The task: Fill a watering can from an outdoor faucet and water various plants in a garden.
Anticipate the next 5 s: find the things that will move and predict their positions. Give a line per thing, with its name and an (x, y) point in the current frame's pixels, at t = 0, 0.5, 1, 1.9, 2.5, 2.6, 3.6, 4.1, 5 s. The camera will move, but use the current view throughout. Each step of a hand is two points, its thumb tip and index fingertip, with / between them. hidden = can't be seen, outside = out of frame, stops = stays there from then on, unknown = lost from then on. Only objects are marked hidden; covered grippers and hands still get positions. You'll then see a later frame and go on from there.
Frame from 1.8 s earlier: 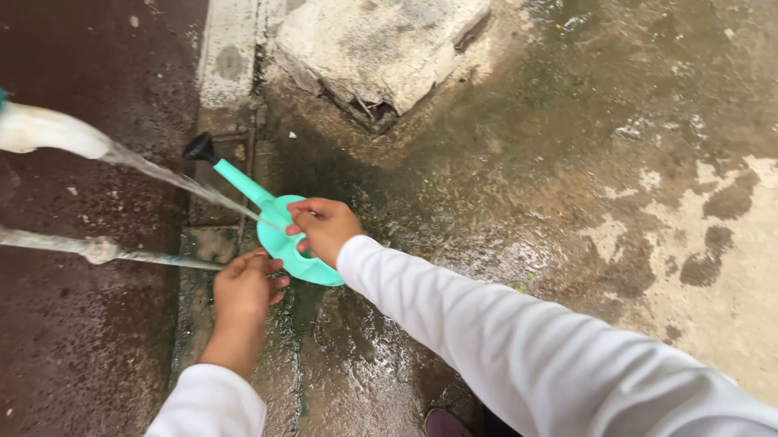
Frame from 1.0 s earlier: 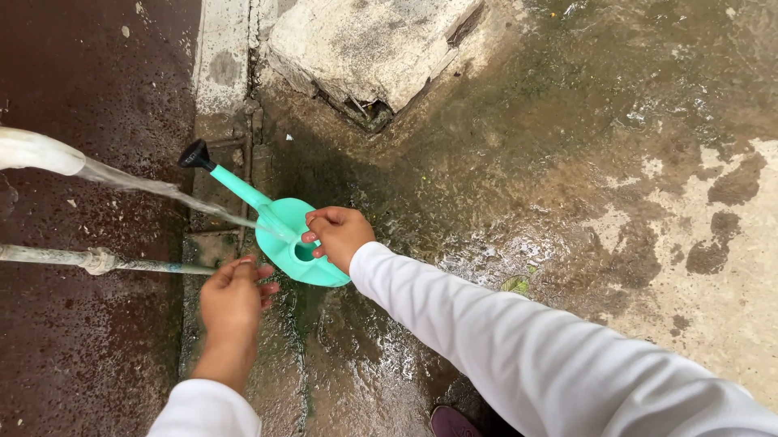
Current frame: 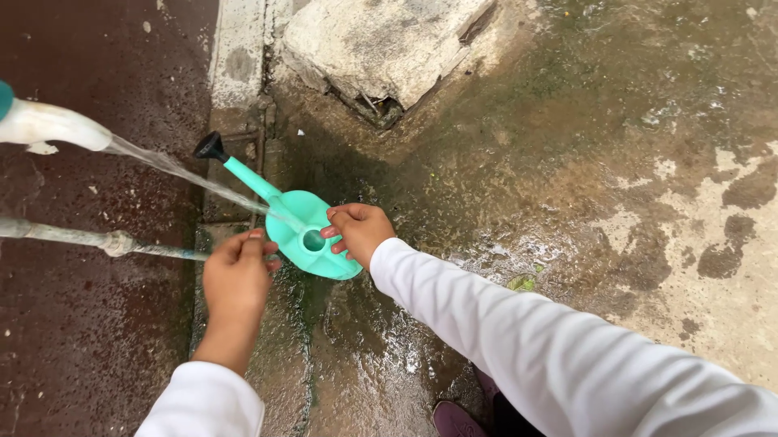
left hand: (254, 238)/(262, 234) (184, 201)/(193, 193) (104, 127)/(96, 108) (188, 215)/(179, 189) (209, 233)/(202, 214) (212, 237)/(207, 220) (247, 261)/(246, 238) (299, 251)/(294, 243) (307, 257)/(298, 257)
right hand: (335, 213)/(326, 216) (300, 186)/(290, 189) (287, 180)/(274, 179) (341, 180)/(330, 180) (359, 172)/(349, 174) (360, 171)/(351, 174) (358, 221)/(352, 221) (332, 238)/(329, 241) (321, 256)/(323, 243)

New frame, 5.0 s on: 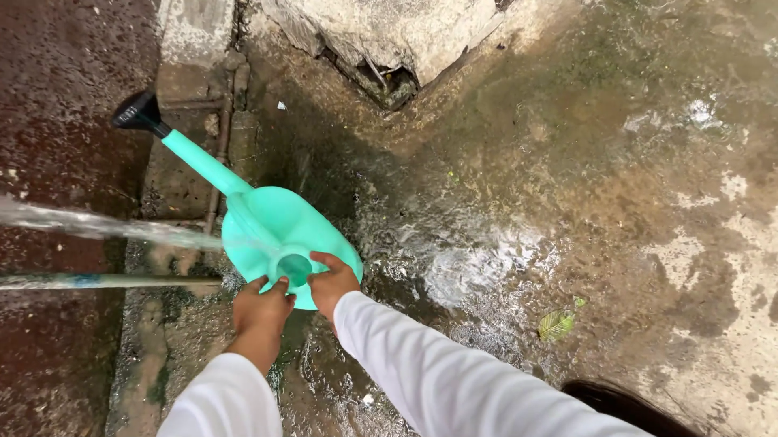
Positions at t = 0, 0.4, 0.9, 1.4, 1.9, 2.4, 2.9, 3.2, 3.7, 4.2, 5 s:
mint green watering can: (286, 240) (294, 242) (319, 276) (235, 333) hidden hidden hidden hidden hidden hidden hidden
left hand: (286, 278)/(273, 275) (292, 278)/(288, 285) (255, 280)/(261, 297) (152, 260)/(167, 287) unknown
right hand: (307, 279)/(311, 257) (326, 279)/(329, 258) (298, 311)/(321, 270) (220, 315)/(265, 299) outside/(115, 335) unknown

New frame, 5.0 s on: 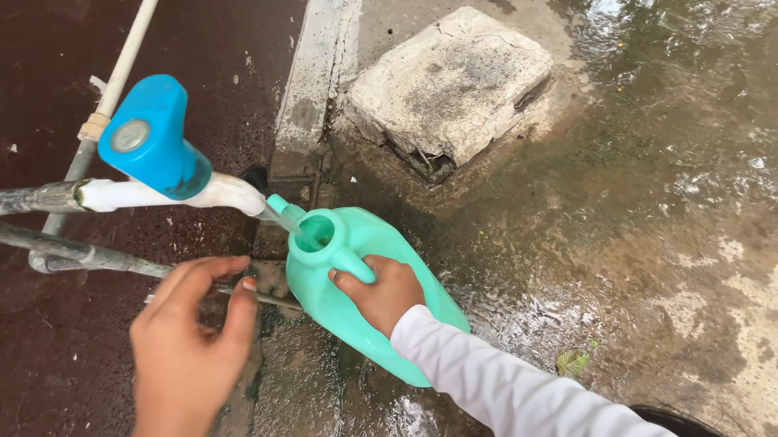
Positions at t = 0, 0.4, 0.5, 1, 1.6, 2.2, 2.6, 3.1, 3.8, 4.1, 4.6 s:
blue faucet handle: (148, 134) (148, 134) (148, 134) (163, 109) (171, 110) (192, 121) (192, 103) (162, 113) (154, 106) (157, 109) (193, 142)
left hand: (247, 284)/(244, 259) (240, 233)/(242, 216) (230, 206)/(228, 189) (188, 101)/(124, 60) (224, 92)/(183, 94) (243, 116)/(210, 104) (215, 95)/(191, 80) (179, 90)/(169, 84) (174, 99)/(148, 78) (174, 96)/(159, 72) (188, 98)/(178, 88)
right hand: (335, 278)/(356, 291) (337, 280)/(361, 294) (338, 280)/(363, 295) (335, 281)/(359, 293) (334, 281)/(357, 292) (327, 274)/(351, 285) (326, 269)/(351, 281) (324, 269)/(349, 279) (324, 263)/(349, 276) (322, 266)/(346, 277) (315, 268)/(342, 280)

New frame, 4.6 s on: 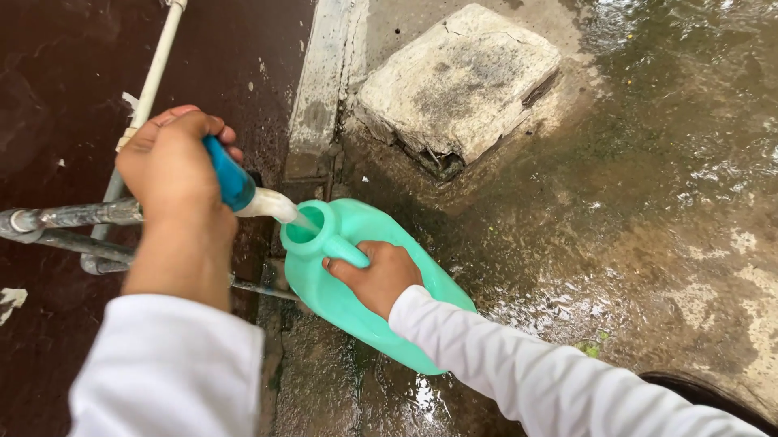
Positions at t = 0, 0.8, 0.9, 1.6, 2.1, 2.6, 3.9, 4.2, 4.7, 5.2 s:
mint green watering can: (365, 272) (368, 271) (369, 271) (374, 274) (375, 281) (378, 282) (375, 279) (379, 277) (384, 276) (386, 277)
blue faucet handle: (219, 160) (205, 147) stops
right hand: (328, 269)/(353, 279) (330, 264)/(356, 277) (331, 263)/(356, 274) (336, 269)/(361, 280) (336, 274)/(360, 286) (338, 276)/(362, 287) (334, 272)/(358, 281) (337, 270)/(362, 280) (343, 267)/(365, 278) (346, 268)/(369, 279)

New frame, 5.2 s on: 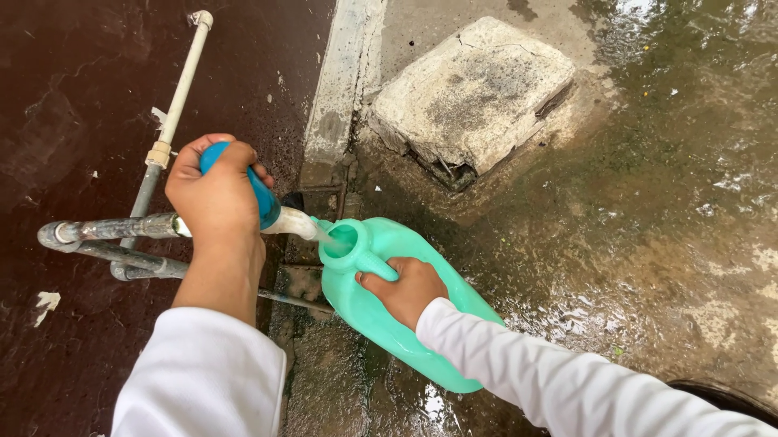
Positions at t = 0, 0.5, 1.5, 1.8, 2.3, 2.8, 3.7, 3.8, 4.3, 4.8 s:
right hand: (360, 281)/(381, 291) (368, 284)/(388, 296) (386, 298)/(399, 304) (389, 299)/(402, 306) (389, 297)/(406, 308) (366, 288)/(388, 300) (366, 285)/(387, 298) (368, 283)/(389, 298) (370, 288)/(392, 296) (369, 291)/(389, 300)

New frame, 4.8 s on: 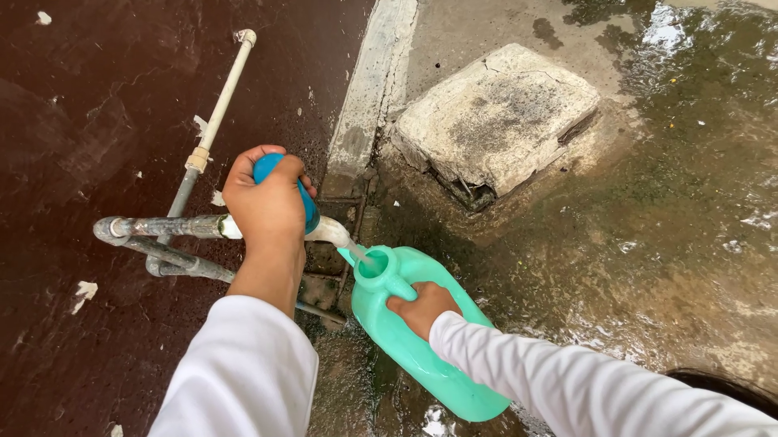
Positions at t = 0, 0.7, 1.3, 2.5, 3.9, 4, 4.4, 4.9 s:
mint green watering can: (418, 318) (420, 322) (423, 327) (418, 329) (426, 334) (425, 331) (432, 317) (421, 299)
blue faucet handle: (275, 175) (274, 176) (273, 178) (278, 177) (280, 176) (274, 169) (296, 178) (326, 191)
left hand: (297, 162)/(285, 152) (297, 164)/(284, 153) (296, 165)/(284, 155) (303, 166)/(288, 156) (302, 165)/(288, 156) (301, 163)/(282, 158) (308, 163)/(272, 174) (336, 206)/(322, 162)
right hand: (389, 303)/(406, 314) (396, 312)/(408, 316) (401, 316)/(411, 321) (392, 314)/(405, 318) (398, 317)/(410, 318) (398, 316)/(410, 318) (400, 301)/(414, 299) (405, 287)/(414, 284)

